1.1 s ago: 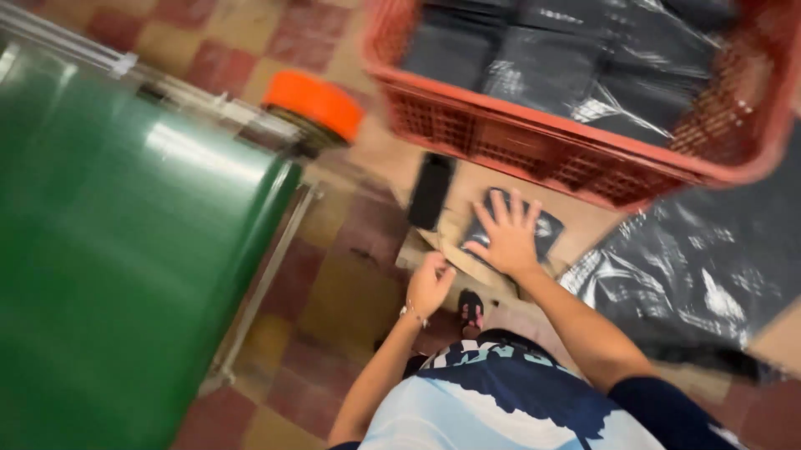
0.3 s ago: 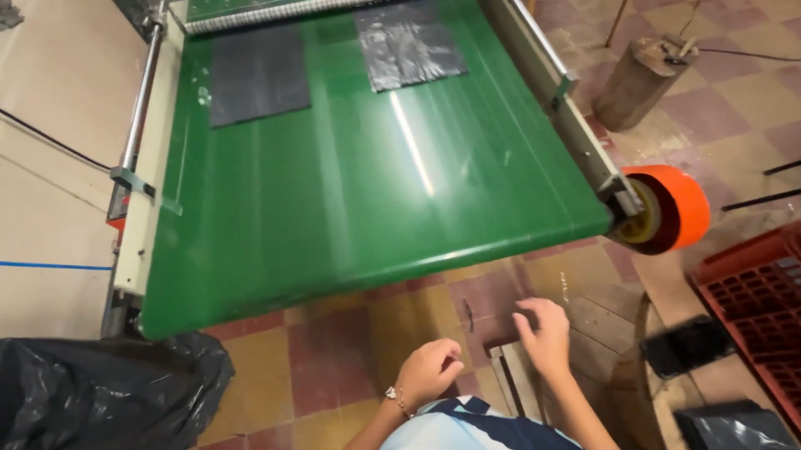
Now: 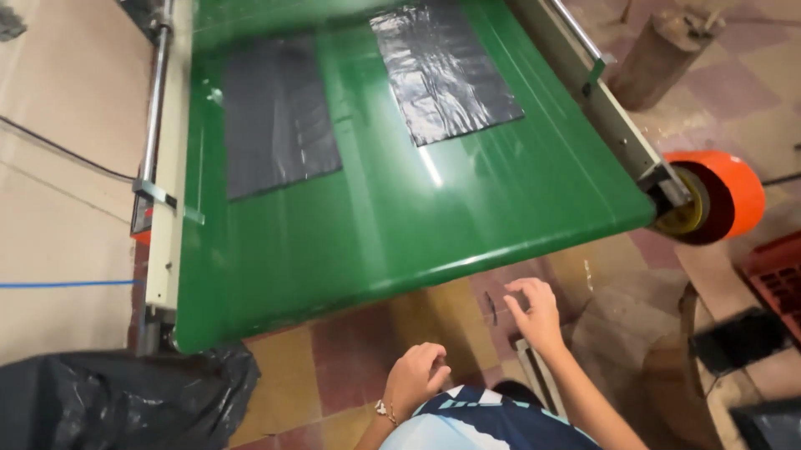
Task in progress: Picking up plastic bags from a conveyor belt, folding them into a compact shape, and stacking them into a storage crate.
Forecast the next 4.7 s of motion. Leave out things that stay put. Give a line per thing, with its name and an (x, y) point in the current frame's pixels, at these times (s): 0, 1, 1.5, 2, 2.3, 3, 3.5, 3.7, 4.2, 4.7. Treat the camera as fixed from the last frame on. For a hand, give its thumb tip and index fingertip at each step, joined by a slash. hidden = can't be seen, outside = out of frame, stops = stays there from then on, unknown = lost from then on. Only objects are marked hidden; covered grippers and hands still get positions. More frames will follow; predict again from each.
dark gray plastic bag: (444, 71) (488, 122) (473, 96) (459, 136) (458, 133) (458, 135) (464, 137) (470, 149) (463, 154) (477, 163)
left hand: (443, 370)/(441, 361) (474, 253)/(472, 256) (414, 170)/(409, 169) (398, 140)/(387, 138) (401, 134)/(384, 126) (380, 164)/(409, 163) (438, 183)/(422, 158) (473, 190)/(461, 164) (437, 205)/(431, 206) (439, 157)/(454, 179)
right hand: (508, 297)/(509, 291) (560, 217)/(576, 221) (572, 131)/(542, 132) (482, 117)/(494, 113) (472, 121)/(476, 100) (503, 161)/(502, 157) (482, 168)/(481, 148) (439, 174)/(438, 150) (471, 180)/(470, 157) (496, 199)/(487, 200)

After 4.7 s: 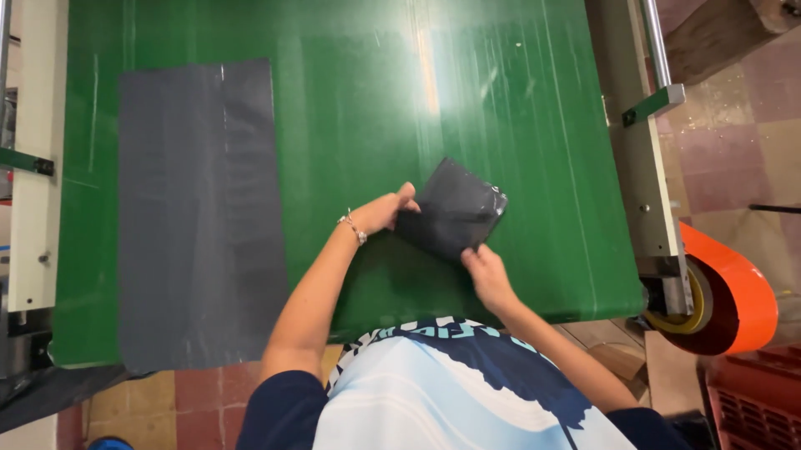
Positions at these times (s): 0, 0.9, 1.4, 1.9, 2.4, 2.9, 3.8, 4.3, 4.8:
dark gray plastic bag: (200, 215) (200, 215) (205, 216) (220, 176) (260, 148) (246, 144) (214, 174) (236, 222) (257, 204)
left hand: (408, 184)/(422, 214) (304, 354)/(267, 323) (167, 366)/(154, 338) (94, 169)/(86, 163) (146, 89)/(145, 89) (147, 108)/(172, 116) (149, 218)/(138, 213) (188, 201)/(204, 235) (209, 190)/(201, 189)
right hand: (468, 249)/(457, 244) (327, 350)/(294, 336) (270, 356)/(231, 336) (237, 179)/(241, 176) (265, 84)/(277, 74) (250, 83)/(256, 65) (234, 205)/(223, 192) (206, 273)/(201, 276) (248, 234)/(249, 229)

